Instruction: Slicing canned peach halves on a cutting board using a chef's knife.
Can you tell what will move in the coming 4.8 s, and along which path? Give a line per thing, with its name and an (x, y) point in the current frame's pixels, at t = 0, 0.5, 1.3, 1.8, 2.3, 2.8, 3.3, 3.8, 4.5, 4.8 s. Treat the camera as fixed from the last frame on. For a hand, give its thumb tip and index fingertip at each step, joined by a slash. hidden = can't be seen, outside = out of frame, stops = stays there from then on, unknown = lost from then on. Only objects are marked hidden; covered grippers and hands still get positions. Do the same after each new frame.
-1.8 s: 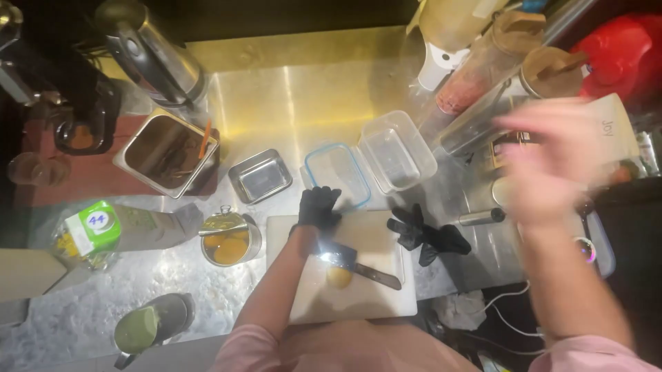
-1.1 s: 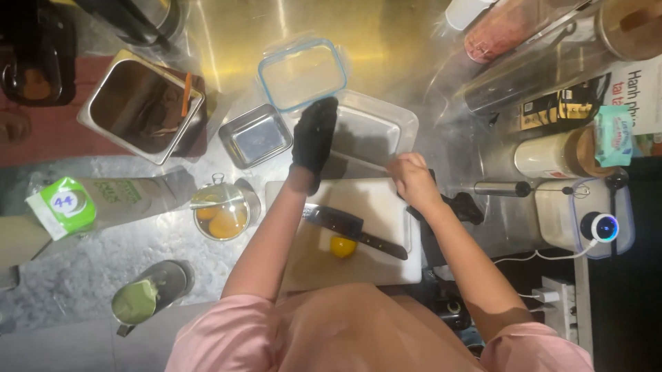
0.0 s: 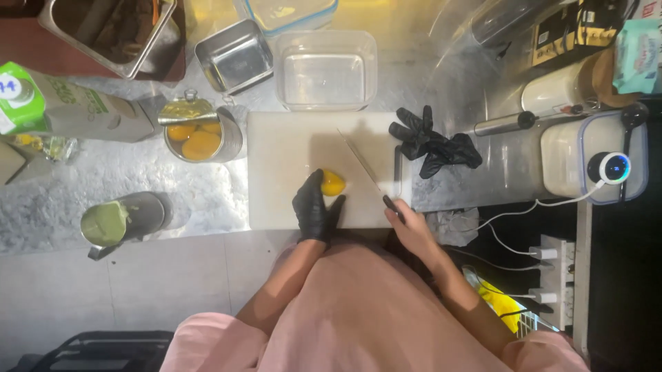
chef's knife with black handle: (371, 177) (353, 175) (354, 166) (355, 167) (350, 182) (353, 173) (352, 171) (353, 167) (346, 173) (338, 180)
yellow peach half: (331, 183) (344, 176) (347, 169) (348, 169) (343, 172) (343, 171) (341, 171) (342, 170) (341, 169) (330, 166)
left hand: (343, 195)/(319, 169) (346, 189)/(348, 155) (346, 182)/(344, 159) (345, 183)/(343, 161) (346, 184)/(342, 160) (346, 184)/(340, 160) (340, 184)/(338, 162) (338, 183)/(337, 165) (334, 183)/(333, 166) (323, 173)/(320, 153)
right hand: (386, 211)/(390, 207) (362, 216)/(361, 214) (363, 209)/(363, 206) (362, 209)/(361, 214) (360, 218)/(362, 222) (363, 213)/(363, 215) (361, 210)/(359, 217) (360, 209)/(359, 215) (354, 212)/(352, 221) (350, 218)/(354, 217)

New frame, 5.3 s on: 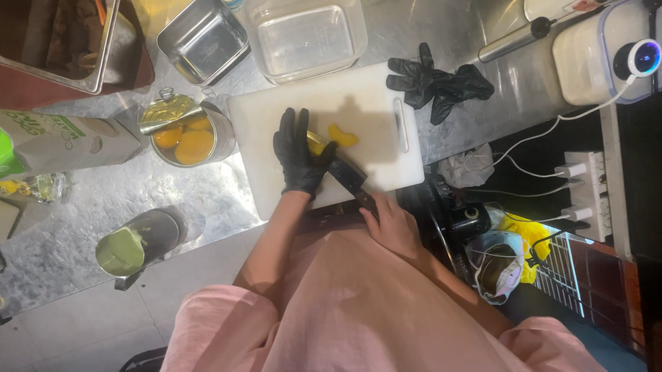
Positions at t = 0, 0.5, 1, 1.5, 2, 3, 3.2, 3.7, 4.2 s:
chef's knife with black handle: (344, 174) (386, 161) (375, 169) (348, 176) (342, 177) (375, 142) (371, 159) (345, 157) (343, 60)
yellow peach slice: hidden hidden hidden (326, 162) (321, 158) (292, 26) stops
yellow peach slices: (342, 135) (342, 135) (342, 135) (342, 135) (342, 135) (342, 135) (320, 130) (325, 126) (328, 21)
left hand: (333, 145)/(303, 112) (304, 143)/(301, 124) (314, 133)/(315, 117) (315, 136)/(316, 121) (310, 138)/(312, 125) (295, 121)/(298, 104) (305, 128)/(306, 111) (316, 119)/(311, 102) (267, 65)/(257, 46)
right hand: (365, 210)/(374, 193) (418, 199)/(416, 187) (400, 197)/(392, 210) (373, 201)/(366, 215) (363, 202)/(361, 216) (400, 183)/(392, 198) (393, 197)/(382, 206) (368, 195)/(360, 206) (369, 123)/(381, 107)

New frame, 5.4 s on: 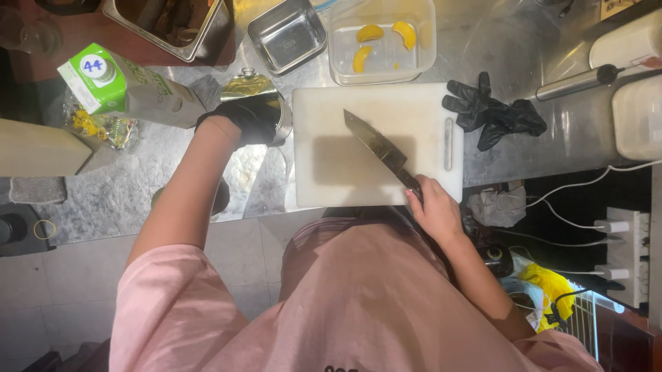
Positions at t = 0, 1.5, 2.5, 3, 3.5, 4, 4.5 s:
chef's knife with black handle: (385, 152) (386, 142) (397, 144) (395, 163) (398, 157) (415, 157) (426, 152)
yellow peach half: hidden hidden (356, 149) (347, 147) (367, 156) (363, 148) (357, 138)
left hand: (278, 140)/(267, 129) (275, 136)/(271, 129) (360, 157)/(364, 142) (347, 161)/(344, 124) (359, 168)/(374, 136) (367, 161)/(382, 154) (355, 142)/(362, 128)
right hand: (408, 191)/(417, 178) (404, 181)/(406, 174) (415, 195)/(423, 178) (408, 213)/(407, 203) (399, 206)/(401, 209) (410, 202)/(408, 207) (419, 198)/(417, 205)

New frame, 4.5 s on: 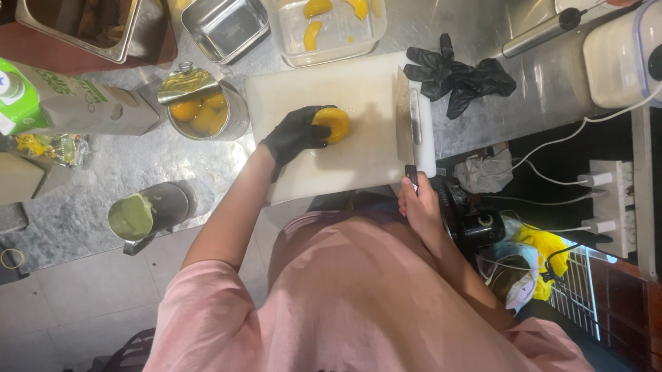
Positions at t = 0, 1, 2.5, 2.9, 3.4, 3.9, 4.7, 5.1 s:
chef's knife with black handle: (407, 129) (344, 144) (340, 141) (344, 143) (335, 135) (340, 134) (356, 61) (334, 135)
yellow peach half: (331, 125) (332, 144) (333, 141) (332, 140) (329, 136) (323, 139) (329, 133) (329, 137)
small peach piece: hidden hidden hidden hidden hidden (342, 122) (343, 71) (344, 39)
left hand: (328, 129)/(335, 113) (333, 161)/(325, 134) (339, 156)/(324, 139) (337, 158)/(323, 140) (331, 155)/(318, 136) (326, 153)/(313, 132) (345, 36)/outside (320, 143)/(314, 128)
right hand: (404, 178)/(403, 185) (364, 190)/(368, 185) (356, 184)/(364, 184) (360, 189)/(368, 188) (353, 180)/(361, 177) (360, 171)/(373, 162) (368, 100)/(382, 96) (360, 179)/(365, 176)

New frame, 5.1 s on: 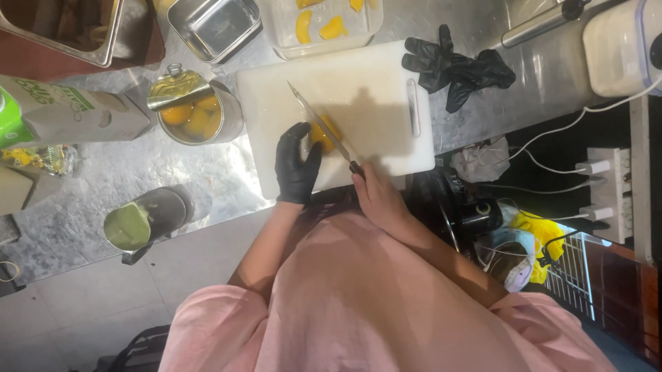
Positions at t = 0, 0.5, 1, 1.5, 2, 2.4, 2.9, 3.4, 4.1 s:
chef's knife with black handle: (328, 131) (324, 137) (328, 136) (341, 140) (351, 49) (337, 114) (327, 136) (331, 141) (360, 99)
wide peach slice: hidden hidden hidden (346, 124) outside stops
left hand: (314, 141)/(307, 125) (330, 152)/(317, 131) (329, 150)/(316, 129) (324, 151)/(313, 131) (341, 63)/(344, 22) (297, 125)/(294, 114) (328, 152)/(319, 139) (329, 153)/(321, 140) (302, 127)/(306, 117)
right hand: (357, 175)/(362, 172) (352, 181)/(360, 182) (353, 177)/(361, 177) (365, 177)/(378, 169) (366, 92)/(384, 82) (362, 163)/(366, 162) (352, 185)/(355, 184) (349, 185)/(353, 189) (381, 151)/(388, 143)

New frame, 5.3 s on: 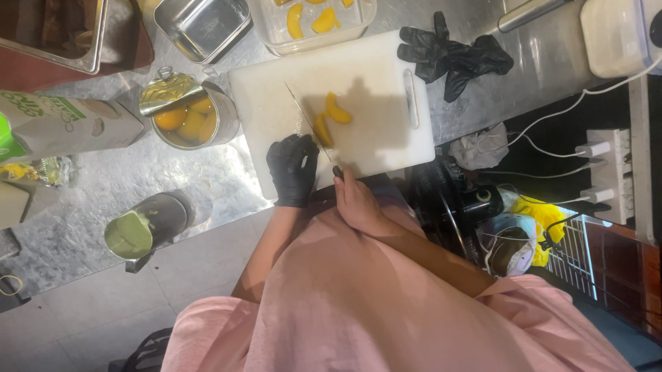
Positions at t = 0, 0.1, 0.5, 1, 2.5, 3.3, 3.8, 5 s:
chef's knife with black handle: (314, 131) (319, 131) (336, 127) (329, 128) (364, 126) (350, 147) (353, 143) (385, 119)
yellow peach half: (323, 131) (323, 131) (326, 133) (326, 134) (326, 125) (320, 117) (309, 107) outside
left hand: (313, 149)/(310, 141) (312, 149)/(311, 144) (320, 144)/(317, 134) (321, 144)/(318, 139) (314, 146)/(309, 132) (298, 124)/(301, 109) (289, 100)/(304, 89) (209, 131)/(198, 111)
right hand: (337, 181)/(343, 180) (341, 178)/(346, 177) (360, 176)/(358, 185) (353, 176)/(355, 181) (391, 170)/(387, 178) (379, 180)/(378, 193) (386, 191)/(389, 191) (411, 172)/(401, 179)

